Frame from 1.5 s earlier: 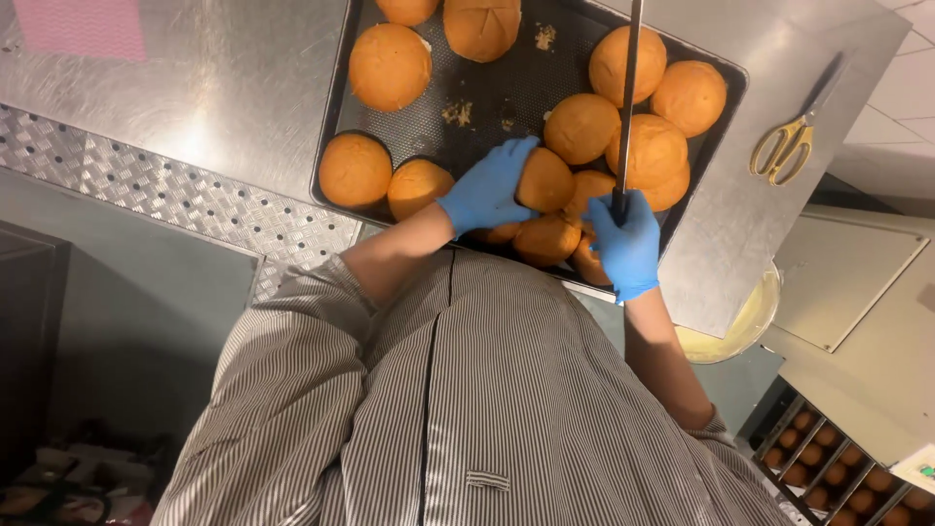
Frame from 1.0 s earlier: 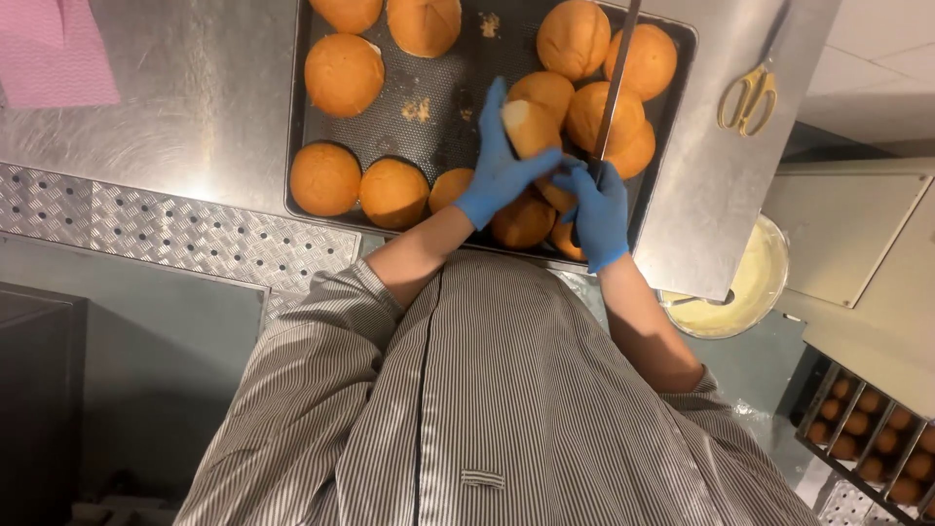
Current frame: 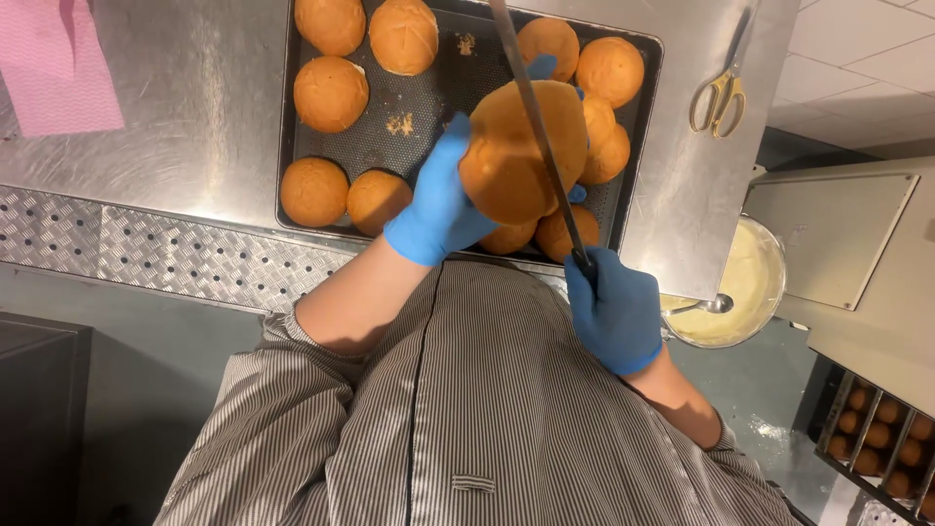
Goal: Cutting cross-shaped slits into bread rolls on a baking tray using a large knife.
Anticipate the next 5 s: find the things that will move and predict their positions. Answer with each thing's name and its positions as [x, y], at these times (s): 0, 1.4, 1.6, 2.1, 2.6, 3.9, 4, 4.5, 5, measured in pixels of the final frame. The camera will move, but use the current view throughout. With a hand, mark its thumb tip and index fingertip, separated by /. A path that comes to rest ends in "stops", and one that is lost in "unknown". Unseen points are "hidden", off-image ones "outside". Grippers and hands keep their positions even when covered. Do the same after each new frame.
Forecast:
long knife with black handle: [544, 143] [559, 147] [554, 142] [540, 145] [547, 142] [565, 145] [535, 150] [544, 150] [525, 138]
bread roll: [523, 150] [526, 160] [530, 152] [534, 159] [557, 181] [549, 156] [517, 133] [531, 148] [534, 168]
left hand: [463, 117]/[538, 100] [468, 131]/[533, 126] [473, 117]/[538, 109] [484, 148]/[544, 147] [505, 170]/[567, 167] [493, 138]/[549, 122] [458, 108]/[528, 95] [478, 130]/[536, 108] [476, 159]/[527, 141]
right hand: [571, 265]/[579, 258] [591, 288]/[599, 276] [583, 281]/[590, 277] [575, 285]/[585, 282] [570, 270]/[577, 259] [573, 275]/[582, 269] [573, 292]/[581, 287] [558, 286]/[565, 278] [541, 269]/[555, 266]

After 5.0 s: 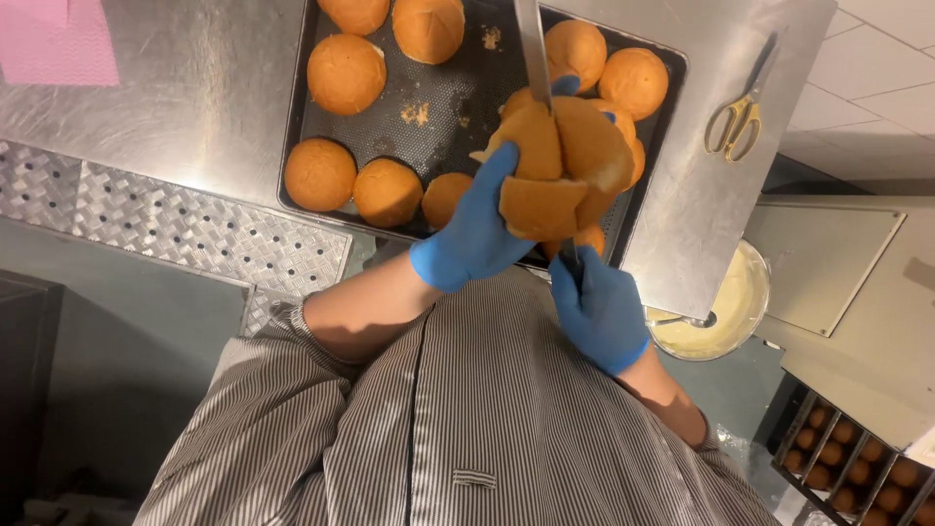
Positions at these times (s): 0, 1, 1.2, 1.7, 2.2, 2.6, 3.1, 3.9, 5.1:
long knife with black handle: [552, 134] [567, 125] [577, 131] [474, 130] [381, 128] [458, 84] [738, 173] [800, 143] [556, 117]
bread roll: [560, 165] [428, 124] [437, 117] [432, 89] stops
bread roll: [320, 174] [320, 174] [320, 174] [289, 223] [270, 227] [295, 209] [523, 202] [557, 122] hidden
bread roll: [450, 202] [450, 202] [450, 202] [450, 202] [442, 246] [444, 235] [574, 235] [556, 223] [556, 223]
bread roll: [518, 237] [518, 237] [518, 237] [518, 237] [516, 258] [563, 230] [631, 192] [625, 179] [625, 179]
left hand: [502, 150]/[554, 138] [451, 125]/[399, 106] [453, 123]/[387, 87] [362, 185]/[325, 148] [339, 199]/[317, 159] [311, 195]/[331, 172] [467, 205]/[481, 188] [443, 125]/[470, 115] [481, 59]/[578, 66]
right hand: [555, 269]/[568, 266] [575, 242]/[575, 249] [582, 244]/[579, 250] [489, 224]/[496, 212] [439, 218]/[460, 212] [455, 222]/[475, 190] [664, 187]/[670, 205] [677, 201]/[676, 205] [586, 266]/[598, 257]

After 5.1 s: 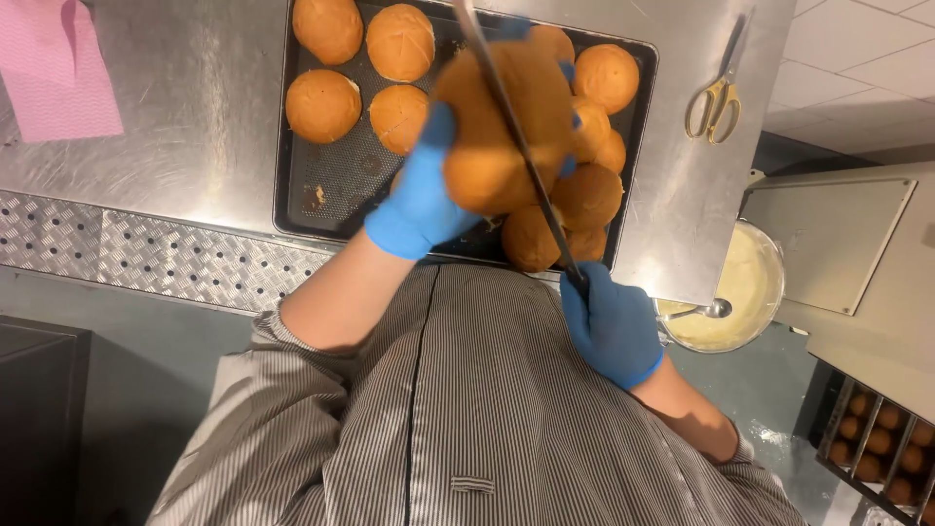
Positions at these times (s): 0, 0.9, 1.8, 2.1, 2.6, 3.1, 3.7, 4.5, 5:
long knife with black handle: [519, 142] [515, 143] [557, 141] [531, 151] [538, 141] [497, 146] [551, 140] [525, 146] [537, 145]
bread roll: [504, 129] [525, 166] [536, 164] [522, 168] [538, 171] [516, 176] [512, 137] [517, 148] [424, 127]
left hand: [429, 106]/[524, 100] [425, 112]/[538, 125] [482, 155]/[540, 137] [465, 152]/[503, 145] [479, 154]/[548, 130] [426, 129]/[513, 135] [451, 129]/[513, 103] [451, 137]/[510, 114] [365, 137]/[374, 98]

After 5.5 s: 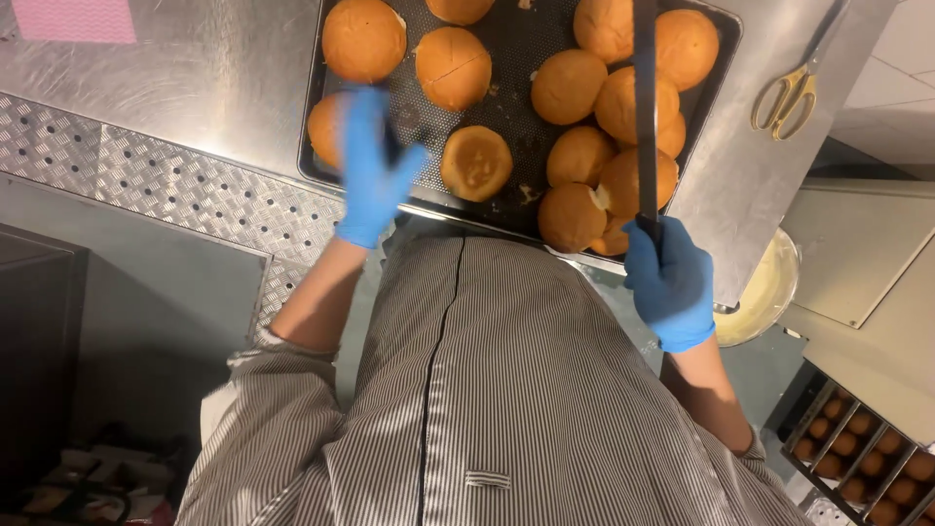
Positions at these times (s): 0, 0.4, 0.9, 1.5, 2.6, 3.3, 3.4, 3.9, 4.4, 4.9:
long knife with black handle: [646, 117] [657, 118] [590, 128] [589, 123] [557, 131] [584, 135] [566, 130] [564, 125] [541, 152] [602, 115]
bread roll: [476, 162] [506, 113] [608, 103] [614, 165] [581, 133] [601, 130] [588, 112] [609, 145] [554, 143] [581, 105]
left hand: [423, 153]/[378, 101] [484, 110]/[506, 88] [514, 83]/[588, 76] [539, 159]/[587, 153] [517, 99]/[562, 91] [523, 95]/[583, 79] [491, 78]/[559, 72] [516, 119]/[585, 94] [472, 87]/[544, 90] [499, 94]/[569, 81]
right hand: [636, 233]/[631, 229] [642, 230]/[636, 223] [612, 257]/[623, 244] [600, 253]/[610, 245] [630, 283]/[638, 270] [613, 270]/[619, 261] [610, 277]/[619, 267] [599, 270]/[606, 263] [606, 262]/[622, 251] [612, 260]/[611, 243]

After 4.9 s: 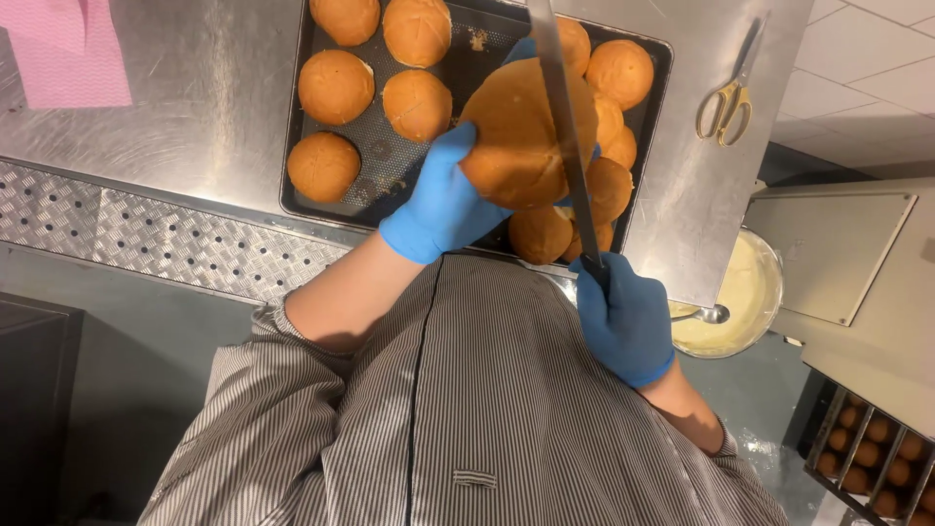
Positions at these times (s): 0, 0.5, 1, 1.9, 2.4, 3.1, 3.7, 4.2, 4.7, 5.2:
long knife with black handle: [567, 139] [535, 147] [546, 141] [577, 140] [662, 138] [601, 89] [757, 172] [782, 135] [641, 145] [560, 148]
bread roll: [529, 133] [514, 131] [545, 144] [391, 173] [396, 189] stops
bread roll: [560, 47] [560, 47] [560, 47] [560, 47] [560, 47] [560, 47] [663, 88] [609, 65] [631, 178] hidden
bread roll: [525, 106] [525, 106] [525, 106] [525, 106] [517, 118] [539, 184] [657, 161] [609, 119] stops
bread roll: [596, 124] [596, 124] [596, 124] [596, 124] [596, 124] [604, 145] [725, 167] [671, 129] stops
left hand: [467, 125]/[532, 110] [466, 135]/[531, 135] [488, 146]/[558, 122] [379, 160]/[362, 130] [519, 168]/[510, 82] [530, 145]/[503, 114] [605, 116]/[578, 99] [559, 71]/[552, 52] [447, 130]/[535, 89] [501, 186]/[559, 164]
right hand: [587, 275]/[585, 258] [562, 291]/[566, 280] [559, 274]/[567, 265] [597, 253]/[605, 253] [639, 237]/[644, 244] [580, 148]/[609, 147] [703, 188]/[712, 192] [713, 179]/[716, 181] [621, 279]/[613, 264] [581, 285]/[588, 277]

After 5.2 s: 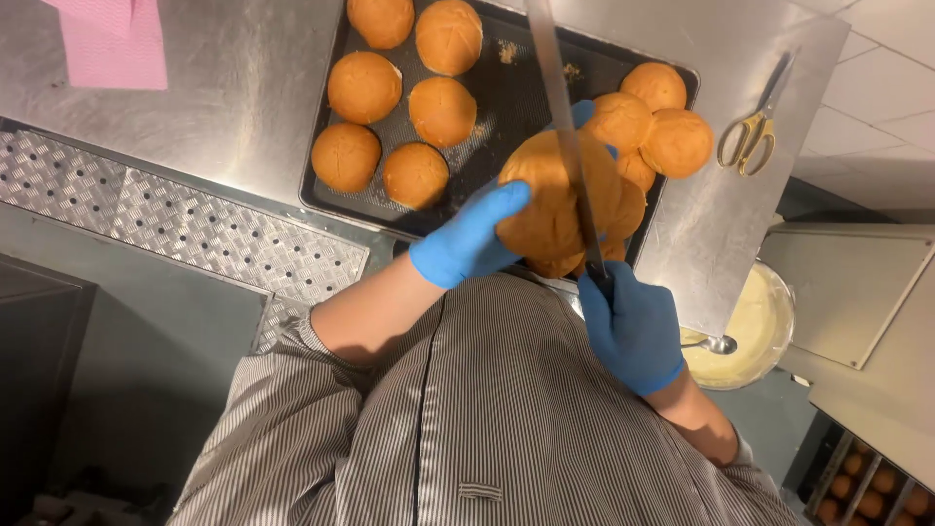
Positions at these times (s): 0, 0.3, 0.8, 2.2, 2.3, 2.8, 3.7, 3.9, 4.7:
long knife with black handle: [570, 146] [542, 148] [560, 145] [564, 157] [542, 161] [554, 151] [583, 160] [598, 158] [564, 148]
bread roll: [558, 197] [541, 174] [580, 200] [560, 157] [547, 150] [583, 193] [571, 159] [600, 180] [599, 170]
left hand: [512, 178]/[568, 162] [500, 177]/[540, 175] [531, 187]/[586, 176] [494, 135]/[556, 125] [485, 141]/[543, 135] [509, 173]/[571, 167] [497, 124]/[562, 118] [531, 157]/[576, 137] [520, 150]/[570, 135]
right hand: [583, 279]/[590, 272] [577, 293]/[585, 283] [577, 276]/[586, 271] [590, 301]/[599, 299] [587, 313]/[595, 308] [576, 294]/[582, 288] [595, 298]/[600, 289] [590, 283]/[597, 279] [573, 285]/[579, 281]

